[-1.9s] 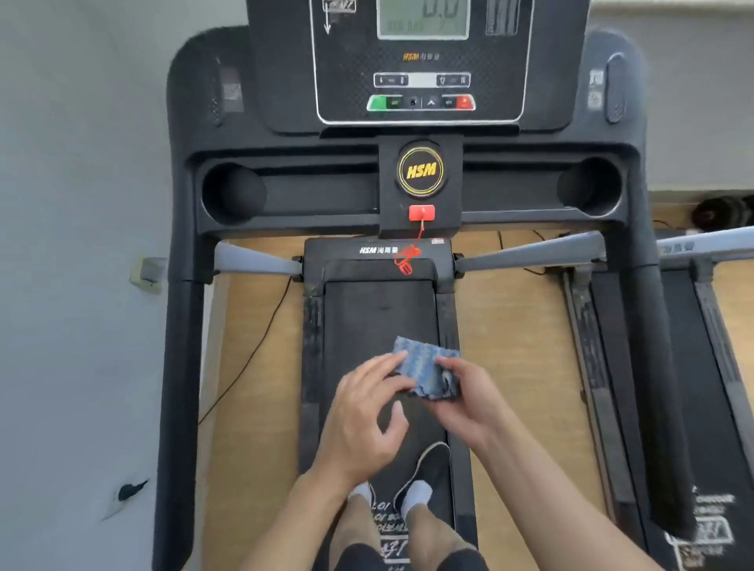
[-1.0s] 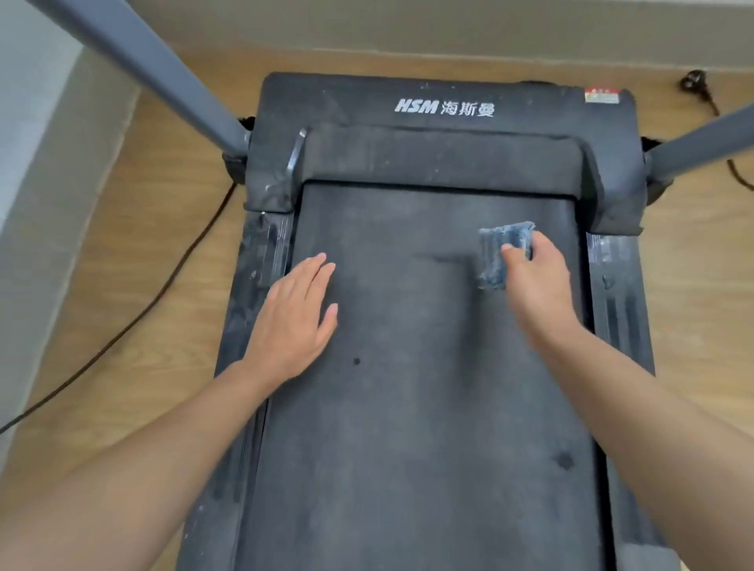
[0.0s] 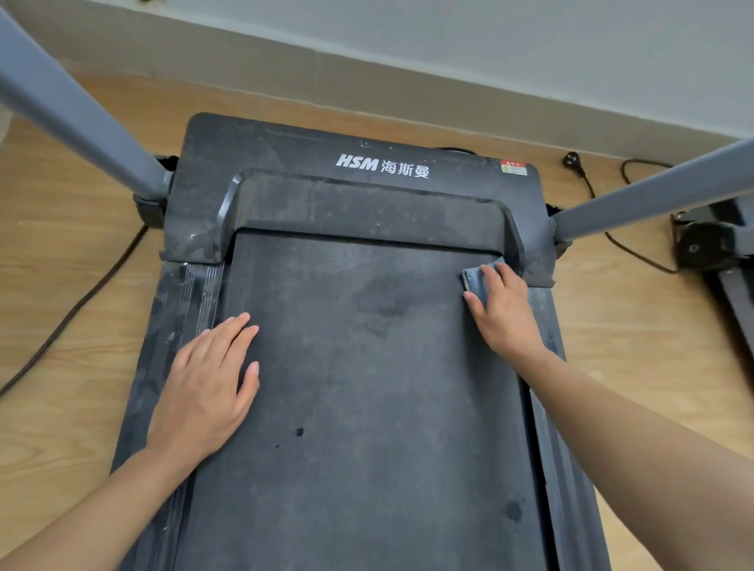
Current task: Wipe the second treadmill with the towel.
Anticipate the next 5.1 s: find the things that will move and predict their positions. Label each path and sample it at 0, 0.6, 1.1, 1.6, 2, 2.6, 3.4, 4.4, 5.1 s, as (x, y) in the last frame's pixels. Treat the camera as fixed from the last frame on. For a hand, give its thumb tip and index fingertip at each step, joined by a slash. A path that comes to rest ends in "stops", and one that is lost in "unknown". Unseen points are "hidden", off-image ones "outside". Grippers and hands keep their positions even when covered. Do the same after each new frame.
blue striped towel: (481, 280) (245, 252) (485, 277) (243, 258) (251, 369) (219, 425) (241, 332) (294, 346) (317, 394)
left hand: (251, 363)/(247, 329) (263, 373)/(254, 331) (265, 374)/(254, 331) (260, 375)/(253, 333) (216, 357)/(215, 363) (145, 391)/(160, 398) (164, 383)/(173, 391) (168, 386)/(173, 397) (168, 389)/(172, 398)
right hand: (471, 292)/(485, 273) (265, 257)/(259, 252) (502, 276)/(497, 275) (246, 246)/(244, 247) (254, 359)/(244, 365) (230, 415)/(226, 426) (256, 329)/(247, 333) (307, 342)/(303, 350) (324, 392)/(322, 404)

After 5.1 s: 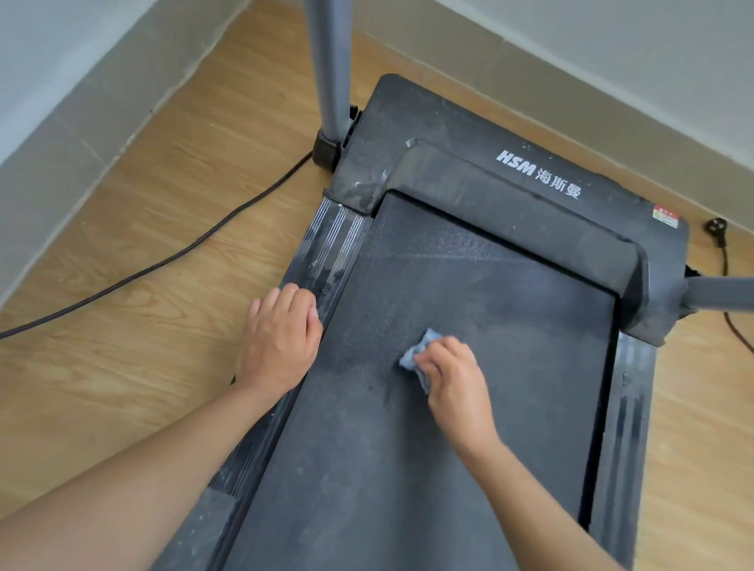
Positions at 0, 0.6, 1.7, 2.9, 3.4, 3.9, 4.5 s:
blue striped towel: (419, 358) (464, 309) (522, 284) (517, 424) (552, 376) (585, 304) (569, 400)
left hand: (304, 306)/(303, 314) (306, 305)/(304, 313) (359, 336)/(355, 341) (403, 356)/(393, 363) (442, 410)/(428, 417) (435, 417)/(442, 414) (453, 426)/(469, 420)
right hand: (427, 358)/(420, 368) (471, 310)/(460, 316) (537, 288)/(528, 286) (531, 426)/(519, 432) (567, 388)/(557, 386) (604, 323)/(588, 312) (594, 424)/(578, 410)

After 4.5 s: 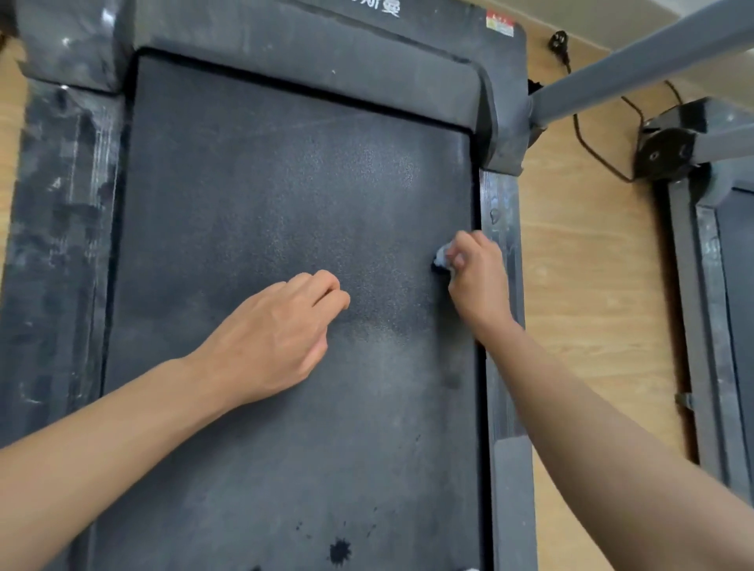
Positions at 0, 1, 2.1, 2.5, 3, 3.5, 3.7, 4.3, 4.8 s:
blue striped towel: (444, 257) (423, 327) (283, 267) (318, 168) (260, 122) (334, 121) (457, 153) (170, 119) (451, 191)
left hand: (318, 324)/(333, 311) (209, 292)/(233, 282) (259, 254)/(237, 250) (188, 153)/(186, 121) (137, 216)/(137, 195) (125, 217)/(118, 202) (126, 215)/(113, 200) (104, 229)/(105, 191) (110, 224)/(107, 196)
right hand: (471, 271)/(453, 263) (434, 332)/(426, 327) (317, 254)/(305, 241) (345, 184)/(370, 146) (215, 164)/(236, 113) (292, 164)/(327, 115) (416, 176)/(457, 150) (133, 164)/(159, 117) (406, 198)/(443, 184)

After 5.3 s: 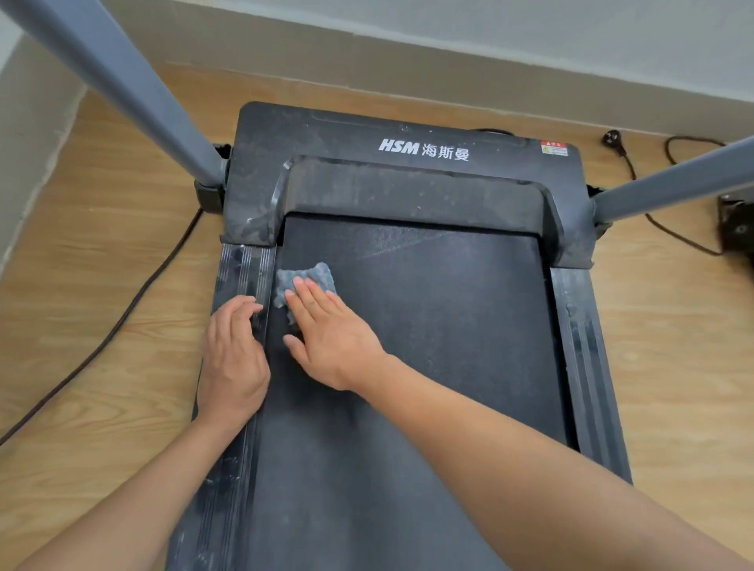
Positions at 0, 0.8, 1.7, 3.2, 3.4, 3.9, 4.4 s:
blue striped towel: (304, 286) (295, 321) (283, 341) (542, 398) (340, 381) (367, 371) (434, 420)
left hand: (243, 342)/(255, 308) (236, 317)/(242, 300) (229, 317)/(244, 302) (248, 320)/(262, 306) (246, 320)/(262, 308) (251, 323)/(260, 312) (280, 336)/(265, 312)
right hand: (291, 333)/(300, 286) (269, 361)/(277, 320) (279, 398)/(275, 342) (522, 454)/(525, 388) (337, 452)/(330, 387) (367, 417)/(356, 371) (432, 402)/(421, 379)

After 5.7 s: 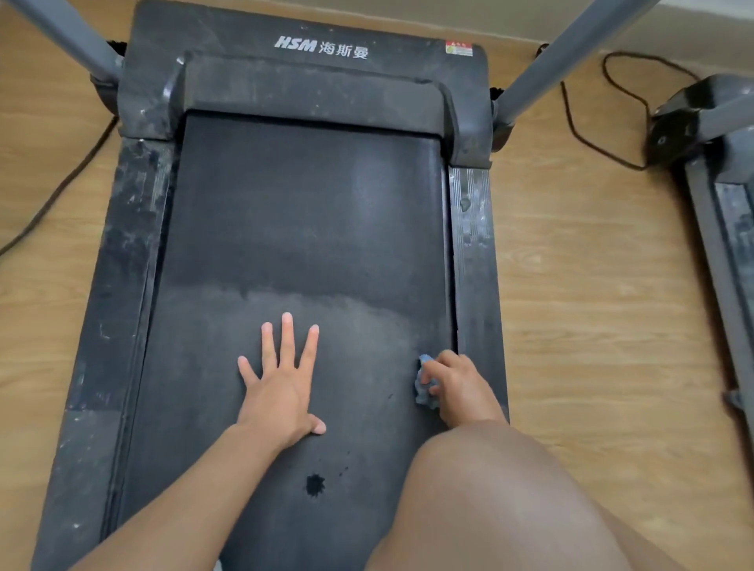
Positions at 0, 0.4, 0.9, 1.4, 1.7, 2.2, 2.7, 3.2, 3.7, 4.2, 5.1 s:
blue striped towel: (426, 381) (423, 261) (412, 315) (414, 438) (404, 286) (393, 359) (393, 401) (394, 397) (367, 416) (356, 313) (334, 446)
left hand: (323, 425)/(306, 326) (326, 425)/(306, 327) (326, 424)/(306, 327) (326, 425)/(306, 327) (325, 425)/(307, 326) (326, 423)/(307, 326) (322, 428)/(306, 325) (323, 428)/(308, 326) (324, 426)/(310, 326) (326, 422)/(303, 329) (286, 460)/(255, 362)
right hand: (442, 398)/(424, 385) (442, 277)/(425, 266) (435, 324)/(415, 315) (414, 436)/(417, 431) (418, 300)/(403, 293) (409, 371)/(395, 364) (391, 419)/(402, 411) (401, 397)/(396, 396) (389, 424)/(372, 426) (375, 314)/(361, 315) (355, 451)/(337, 460)

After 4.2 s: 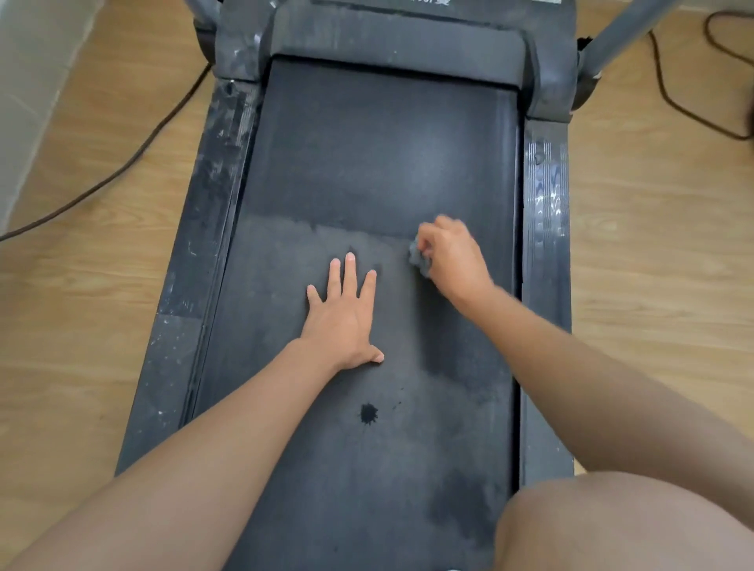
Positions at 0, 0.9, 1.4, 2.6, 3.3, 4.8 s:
blue striped towel: (419, 255) (388, 380) (388, 251) (353, 306) (355, 290) (328, 220)
left hand: (382, 357)/(367, 266) (342, 387)/(321, 291) (330, 377)/(300, 281) (282, 403)/(270, 293) (283, 404)/(271, 294) (257, 425)/(236, 320)
right hand: (438, 258)/(425, 258) (407, 389)/(391, 391) (403, 252)/(392, 255) (361, 306)/(354, 310) (366, 289)/(357, 288) (349, 220)/(333, 218)

